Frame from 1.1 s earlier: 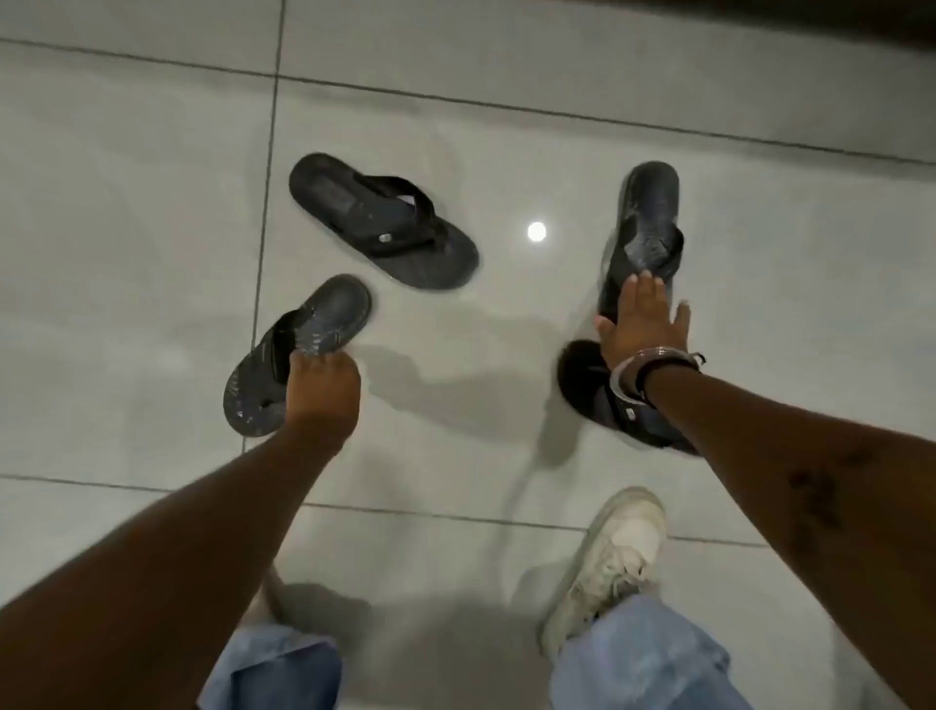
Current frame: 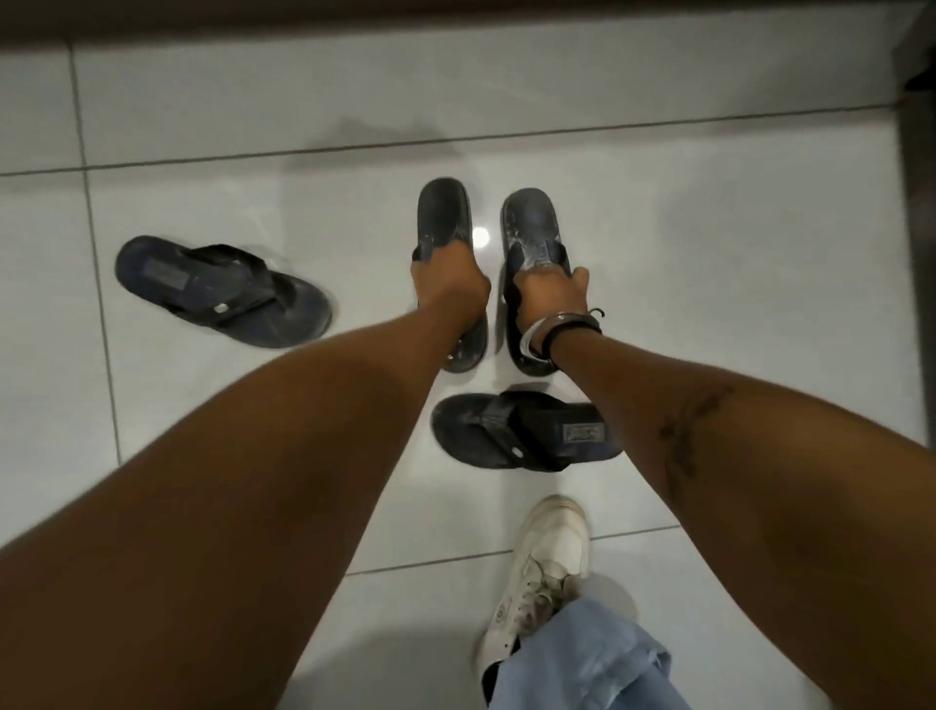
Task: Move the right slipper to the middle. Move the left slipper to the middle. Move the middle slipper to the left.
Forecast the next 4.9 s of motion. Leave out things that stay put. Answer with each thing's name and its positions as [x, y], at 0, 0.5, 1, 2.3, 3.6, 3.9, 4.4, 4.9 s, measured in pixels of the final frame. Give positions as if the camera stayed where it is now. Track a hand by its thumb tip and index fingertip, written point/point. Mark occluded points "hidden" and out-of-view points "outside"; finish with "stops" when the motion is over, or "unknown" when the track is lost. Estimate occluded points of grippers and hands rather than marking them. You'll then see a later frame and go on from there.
black flip-flop with gray heel label: [224, 291] [224, 291] [226, 296] [133, 382] [162, 398] [108, 357] [33, 290] [44, 280]
black flip-flop with gray heel label: [526, 430] [526, 430] [524, 427] [228, 384] [261, 394] [193, 344] [127, 286] [141, 274]
left hand: [475, 275]/[463, 270] [453, 260]/[460, 266] [262, 290]/[243, 295] [204, 376]/[180, 389] [211, 412]/[209, 415] [141, 348]/[143, 347] [65, 281]/[55, 284] [74, 272]/[64, 270]
right hand: [533, 290]/[521, 292] [524, 323]/[533, 312] [470, 423]/[488, 414] [294, 371]/[316, 331] [293, 408]/[341, 324] [297, 406]/[342, 324] [315, 410]/[341, 322] [315, 409]/[342, 322]

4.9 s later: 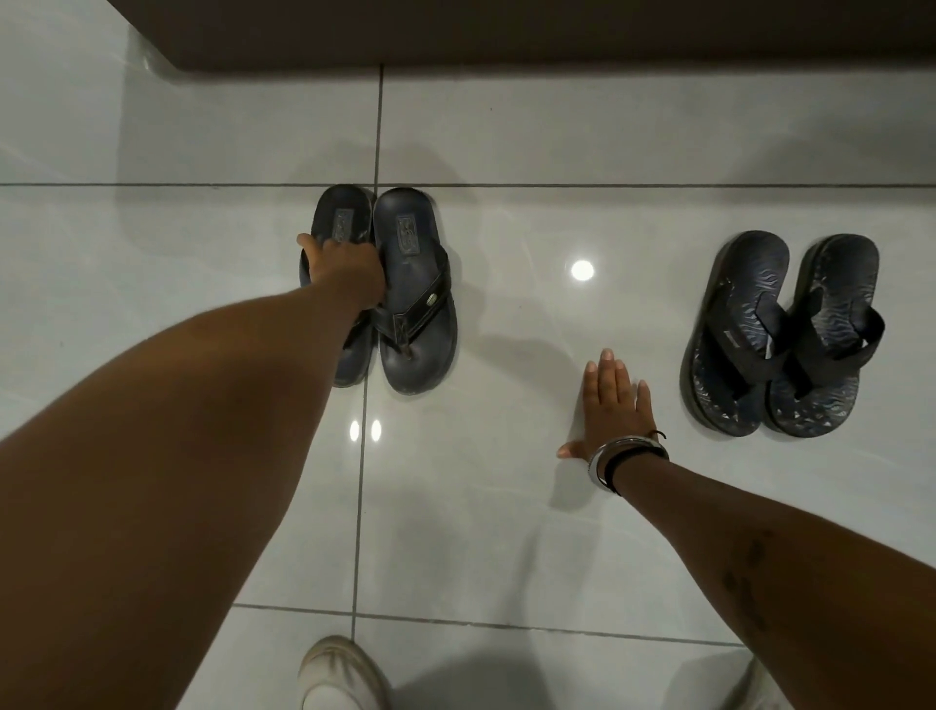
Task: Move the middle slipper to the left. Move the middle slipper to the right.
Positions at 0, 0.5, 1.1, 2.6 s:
black flip-flop with patterned footbed: [739, 332] [739, 332] [739, 332] [771, 292]
black flip-flop with patterned footbed: [826, 335] [826, 335] [826, 335] [846, 288]
left hand: [372, 282]/[360, 278] [379, 277]/[358, 281] [577, 311]/[546, 279] [659, 352]/[610, 315]
right hand: [555, 446]/[596, 361] [555, 446]/[596, 361] [703, 328]/[725, 321] [814, 262]/[840, 277]

